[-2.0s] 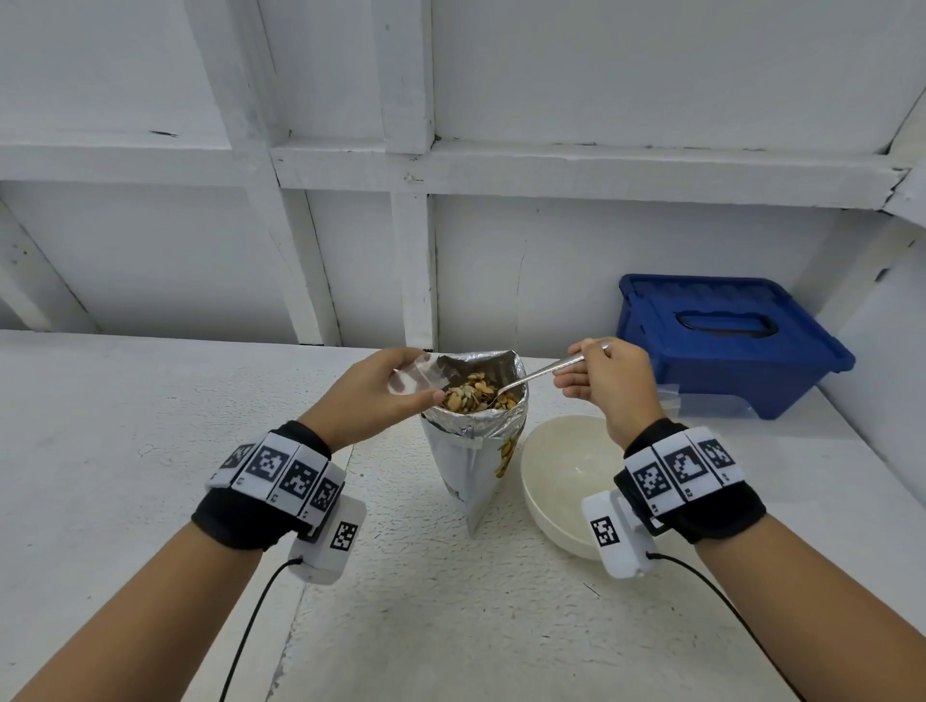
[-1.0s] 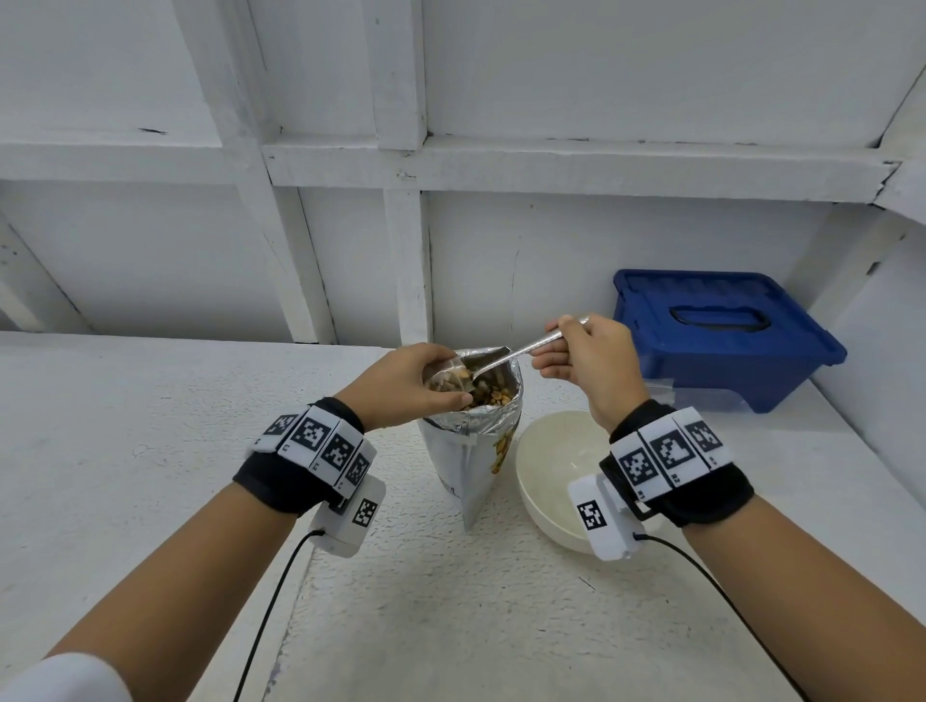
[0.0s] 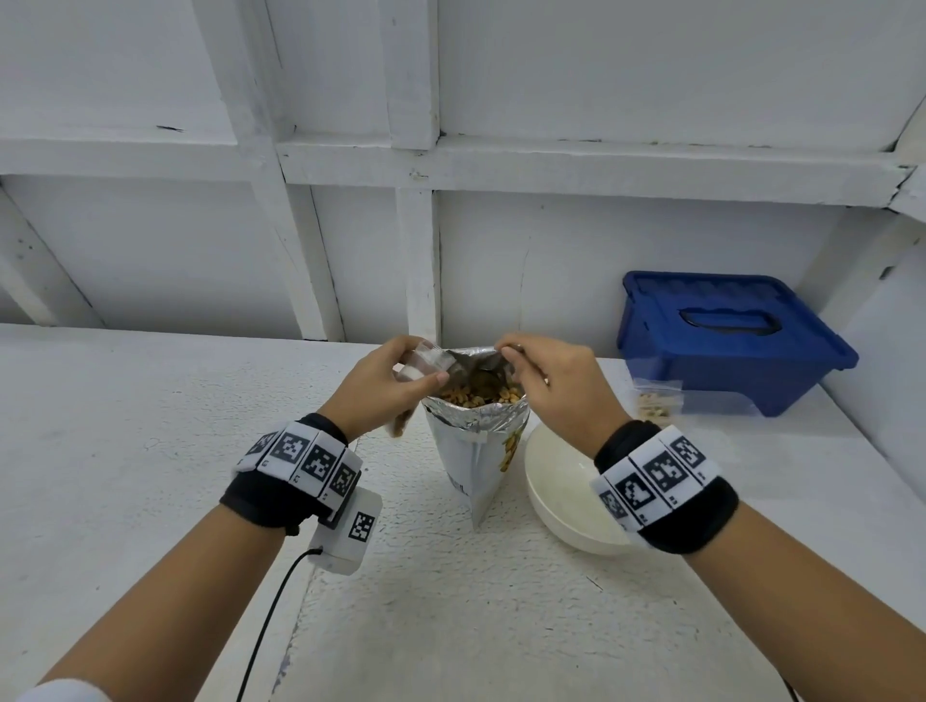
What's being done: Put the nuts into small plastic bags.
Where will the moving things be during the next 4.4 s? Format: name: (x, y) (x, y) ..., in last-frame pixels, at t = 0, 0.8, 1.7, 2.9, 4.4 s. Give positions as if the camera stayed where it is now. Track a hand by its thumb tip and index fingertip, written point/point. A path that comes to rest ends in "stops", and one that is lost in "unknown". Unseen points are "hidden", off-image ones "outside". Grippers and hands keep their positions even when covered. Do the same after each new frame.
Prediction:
metal spoon: (499, 369) (516, 383) (542, 337) (502, 374) (542, 335)
small clear zip bag: (415, 379) (413, 381) (440, 362) (415, 380) (440, 365)
left hand: (445, 371)/(436, 345) (446, 374)/(436, 345) (466, 377)/(457, 336) (447, 372)/(437, 346) (469, 383)/(460, 341)
right hand: (508, 348)/(497, 352) (554, 345)/(535, 357) (609, 298)/(591, 305) (517, 369)/(509, 370) (605, 294)/(588, 302)

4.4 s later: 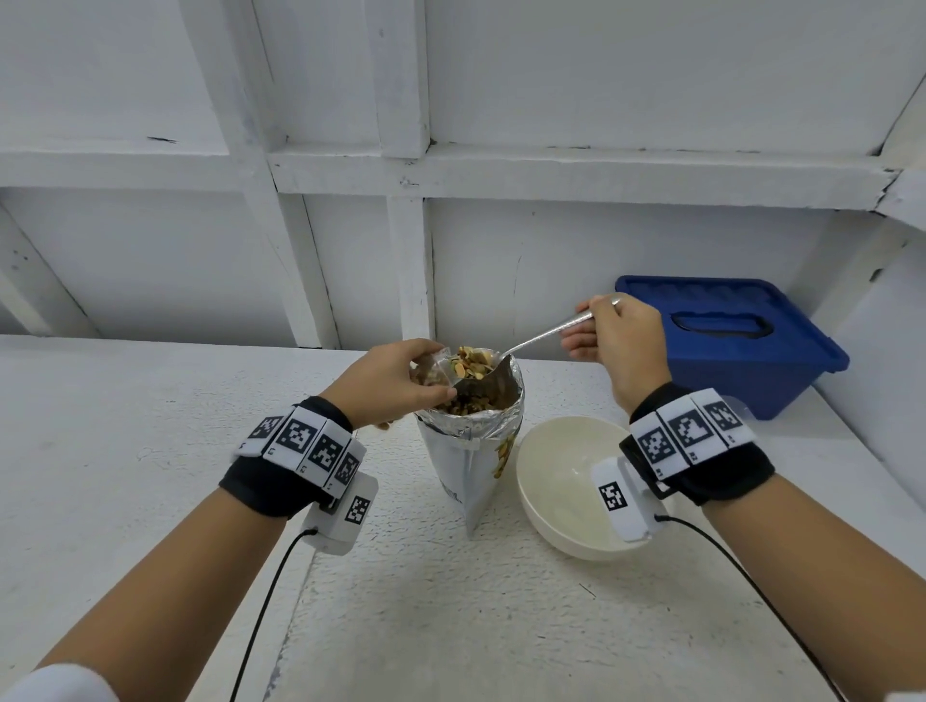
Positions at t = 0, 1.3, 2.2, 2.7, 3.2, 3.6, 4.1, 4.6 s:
metal spoon: (530, 342) (529, 306) (506, 395) stops
small clear zip bag: (430, 372) (402, 374) (450, 333) (470, 372) (694, 362) (717, 412) (685, 410) (688, 410)
left hand: (458, 390)/(450, 348) (427, 357)/(418, 331) (464, 316)/(442, 299) (461, 326)/(464, 341) (391, 431)/(390, 426) (399, 469)/(378, 434) stops
right hand: (593, 300)/(576, 308) (570, 254)/(557, 262) (453, 358)/(457, 335) (490, 344)/(483, 345) (731, 343)/(718, 340) (743, 398)/(736, 397) (697, 397)/(701, 402) (612, 442)/(614, 420)

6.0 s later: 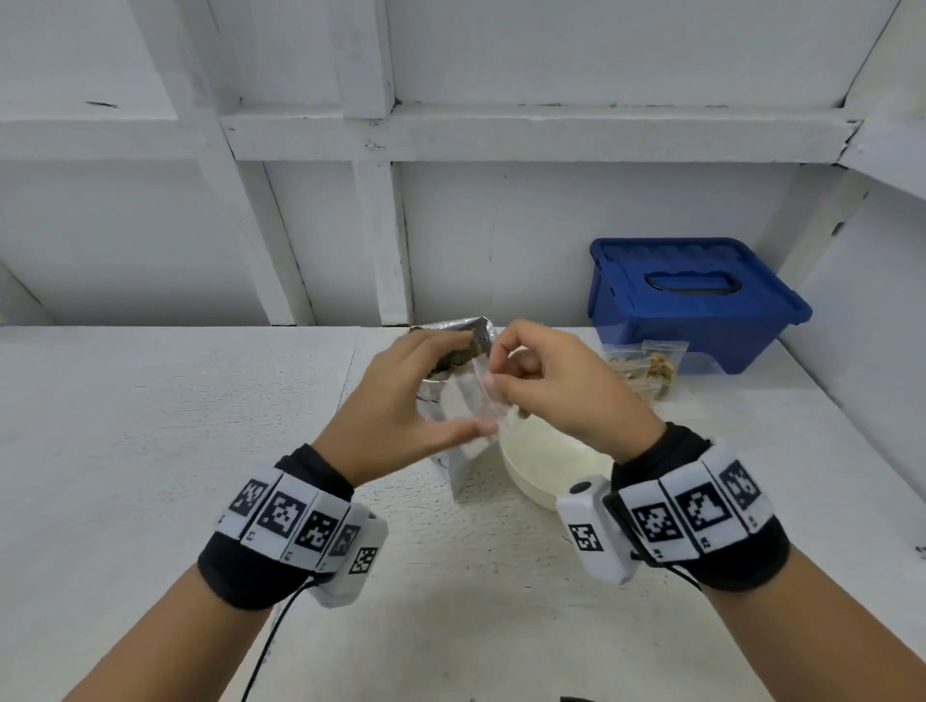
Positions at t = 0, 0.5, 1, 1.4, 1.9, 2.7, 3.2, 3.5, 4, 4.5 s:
metal spoon: hidden hidden hidden (490, 360) (478, 334) (493, 351) (518, 321) (510, 318) (458, 283) (486, 323)
small clear zip bag: (472, 398) (447, 380) (412, 367) (389, 357) (386, 356) (389, 353) (407, 347) (418, 344) (415, 339) (387, 360)
left hand: (498, 422)/(479, 341) (497, 434)/(453, 336) (447, 388)/(425, 346) (419, 364)/(401, 342) (414, 364)/(399, 338) (417, 361)/(402, 333) (428, 364)/(410, 319) (446, 363)/(429, 319) (447, 351)/(421, 309) (415, 346)/(399, 321)
right hand: (483, 381)/(491, 375) (480, 372)/(436, 371) (487, 340)/(468, 325) (513, 328)/(522, 314) (489, 303)/(488, 311) (541, 309)/(527, 320) (580, 280)/(564, 289) (564, 275)/(550, 285) (484, 223)/(475, 243) (502, 283)/(494, 290)

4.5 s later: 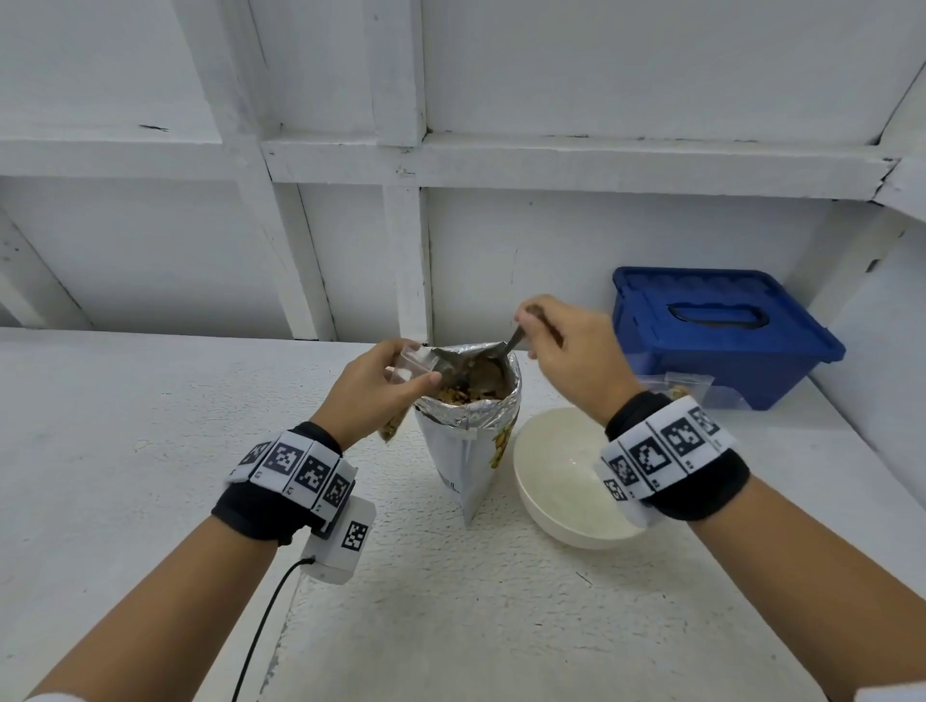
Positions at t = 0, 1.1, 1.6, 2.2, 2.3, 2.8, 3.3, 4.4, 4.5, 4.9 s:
metal spoon: (506, 349) (520, 367) (540, 354) (501, 323) (489, 314) (499, 284) (485, 378) (533, 359) (540, 349) (523, 336)
small clear zip bag: (407, 382) (411, 376) (428, 373) (433, 370) (428, 369) (416, 370) (407, 373) (414, 365) (418, 366) (429, 362)
left hand: (435, 369)/(420, 344) (443, 383)/(425, 338) (457, 389)/(444, 343) (469, 380)/(454, 340) (466, 373)/(449, 332) (450, 356)/(421, 321) (439, 362)/(424, 342) (438, 376)/(427, 335) (442, 381)/(431, 336) (459, 379)/(448, 338)
right hand: (524, 311)/(516, 318) (574, 331)/(561, 339) (600, 315)/(586, 323) (548, 268)/(534, 284) (530, 255)/(516, 273) (552, 227)/(539, 238) (492, 361)/(482, 364) (597, 320)/(581, 328) (607, 311)/(590, 318) (583, 296)/(567, 304)

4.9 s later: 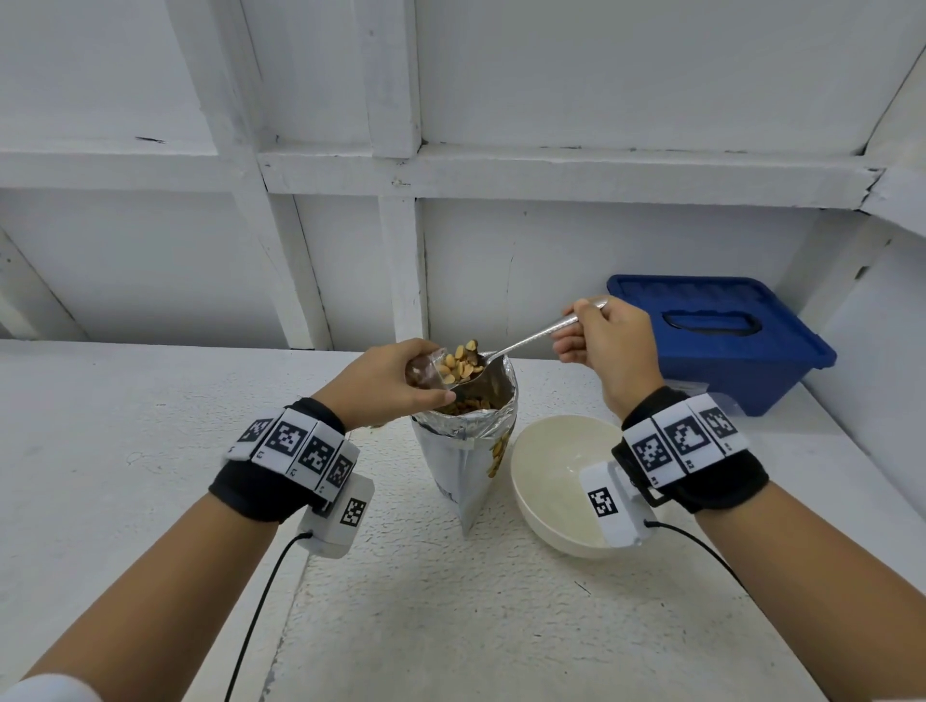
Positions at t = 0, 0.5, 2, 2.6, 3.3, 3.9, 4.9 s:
metal spoon: (519, 344) (488, 314) hidden hidden (508, 399) stops
small clear zip bag: (425, 372) (414, 371) (425, 348) (475, 381) (713, 384) (691, 415) (685, 414)
left hand: (456, 389)/(444, 348) (449, 371)/(436, 344) (450, 316)/(429, 300) (457, 334)/(464, 334) (383, 457)/(377, 432) (391, 472)/(373, 438) (390, 472)/(375, 438)
right hand: (578, 305)/(562, 314) (538, 258)/(523, 271) (436, 374)/(450, 352) (485, 336)/(473, 337) (735, 363)/(719, 366) (694, 402)/(697, 406) (570, 509)/(568, 495)

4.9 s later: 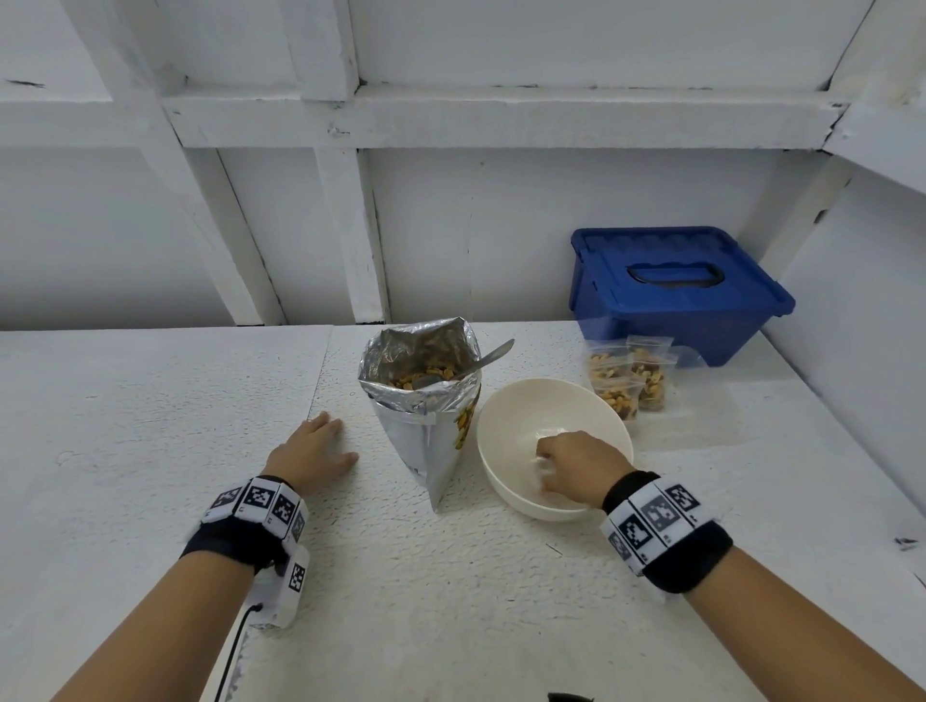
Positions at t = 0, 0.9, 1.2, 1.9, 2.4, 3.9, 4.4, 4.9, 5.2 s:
metal spoon: (466, 372) (466, 372) (466, 372) hidden hidden hidden (461, 357) (482, 332) (489, 316)
small clear zip bag: (547, 452) (550, 288) (449, 300) (423, 345) (418, 358) (363, 356) (362, 357) (368, 356) (382, 350)
left hand: (354, 450)/(336, 415) (331, 348)/(336, 329) (460, 343)/(439, 241) (481, 390)/(447, 305) (464, 408)/(431, 313) (401, 369)/(376, 336) (404, 370)/(376, 334) (396, 375)/(377, 331) (408, 371)/(390, 325)
right hand: (539, 473)/(537, 458) (566, 285)/(572, 294) (461, 300)/(456, 302) (431, 355)/(423, 359) (453, 364)/(410, 360) (439, 320)/(447, 335) (499, 299)/(486, 326) (544, 277)/(529, 294) (550, 269)/(536, 283)

